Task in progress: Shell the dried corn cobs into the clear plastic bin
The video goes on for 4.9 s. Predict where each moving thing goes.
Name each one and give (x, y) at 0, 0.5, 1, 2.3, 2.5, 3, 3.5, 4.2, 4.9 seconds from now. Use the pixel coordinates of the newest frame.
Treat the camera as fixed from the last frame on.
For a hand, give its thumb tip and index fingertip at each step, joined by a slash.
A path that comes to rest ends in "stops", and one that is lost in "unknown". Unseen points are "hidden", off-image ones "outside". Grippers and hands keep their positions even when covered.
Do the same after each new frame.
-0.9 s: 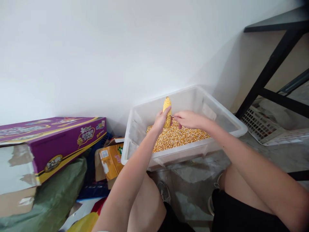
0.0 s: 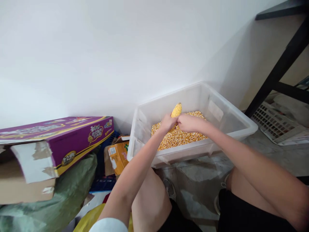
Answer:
yellow dried corn cob: (175, 115) (170, 118) (173, 119) (174, 115) (175, 115) (175, 115) (170, 119) (172, 119) (175, 117)
left hand: (182, 116)/(178, 120) (177, 111)/(176, 119) (174, 109)/(178, 119) (178, 112)/(173, 119) (178, 112)/(174, 119) (178, 112)/(174, 121) (170, 109)/(175, 118) (173, 109)/(176, 118) (177, 112)/(174, 121)
right hand: (179, 126)/(179, 129) (176, 124)/(178, 129) (179, 122)/(178, 125) (183, 127)/(181, 129) (180, 126)/(179, 130) (182, 129)/(180, 131) (173, 122)/(173, 128) (176, 121)/(178, 127) (180, 125)/(179, 128)

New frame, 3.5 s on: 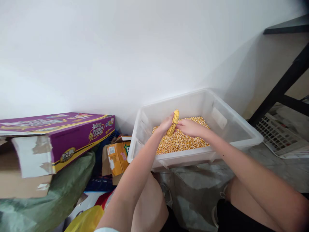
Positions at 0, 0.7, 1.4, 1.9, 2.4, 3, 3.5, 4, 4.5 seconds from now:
left hand: (175, 112)/(179, 122) (178, 113)/(179, 122) (181, 116)/(177, 125) (180, 116)/(177, 125) (180, 116)/(176, 124) (181, 117)/(178, 128) (180, 115)/(179, 126) stops
right hand: (177, 126)/(177, 132) (180, 125)/(181, 131) (183, 129)/(182, 132) (182, 133)/(181, 134) (182, 133)/(181, 133) (182, 130)/(181, 134) (181, 129)/(181, 132) (179, 126)/(179, 132) (182, 129)/(181, 133)

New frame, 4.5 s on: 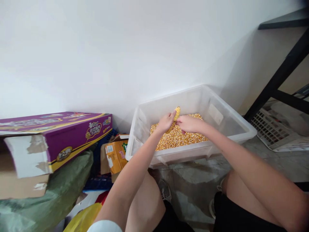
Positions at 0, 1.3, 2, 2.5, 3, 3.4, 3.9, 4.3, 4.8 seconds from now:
yellow dried corn cob: (174, 119) (172, 121) (176, 118) (174, 119) (175, 117) (173, 118) (170, 122) (170, 118) (177, 113)
small red-handled metal tool: (178, 124) hidden hidden hidden hidden hidden (175, 125) (189, 113) (190, 118)
left hand: (176, 111)/(175, 121) (176, 111)/(176, 122) (181, 115)/(174, 121) (176, 111)/(175, 121) (178, 113)/(175, 123) (177, 113)/(174, 122) (173, 111)/(176, 122) (177, 114)/(174, 114) (183, 126)/(181, 112)
right hand: (179, 126)/(178, 130) (176, 126)/(175, 129) (180, 131)/(180, 133) (177, 127)/(175, 129) (178, 128)/(178, 132) (176, 128)/(175, 131) (174, 126)/(173, 130) (184, 112)/(184, 116) (177, 109)/(179, 112)

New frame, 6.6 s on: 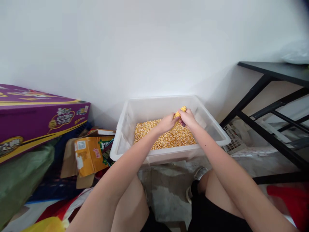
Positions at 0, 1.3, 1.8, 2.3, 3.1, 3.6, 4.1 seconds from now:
yellow dried corn cob: (179, 113) (171, 114) (171, 113) hidden hidden (163, 120) (165, 120)
small red-handled metal tool: (182, 122) (180, 113) (177, 119) (176, 121) (168, 125) (170, 122) hidden
left hand: (179, 117)/(177, 120) (170, 108)/(174, 113) (170, 108)/(171, 111) unknown
right hand: (177, 109)/(180, 113) (176, 115)/(177, 118) (176, 119)/(178, 126) (176, 121)/(179, 126) (169, 129)/(168, 131) (170, 125)/(167, 127) (171, 128)/(169, 129)

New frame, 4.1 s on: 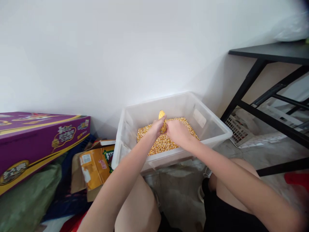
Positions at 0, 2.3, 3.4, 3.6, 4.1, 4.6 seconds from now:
left hand: (167, 113)/(167, 120) (159, 114)/(164, 120) (161, 115)/(165, 121) (163, 115)/(167, 120) unknown
right hand: (170, 129)/(168, 130) (167, 126)/(165, 125) (169, 127)/(167, 126) (170, 124)/(168, 124) (168, 124)/(166, 126) (168, 126)/(165, 126)

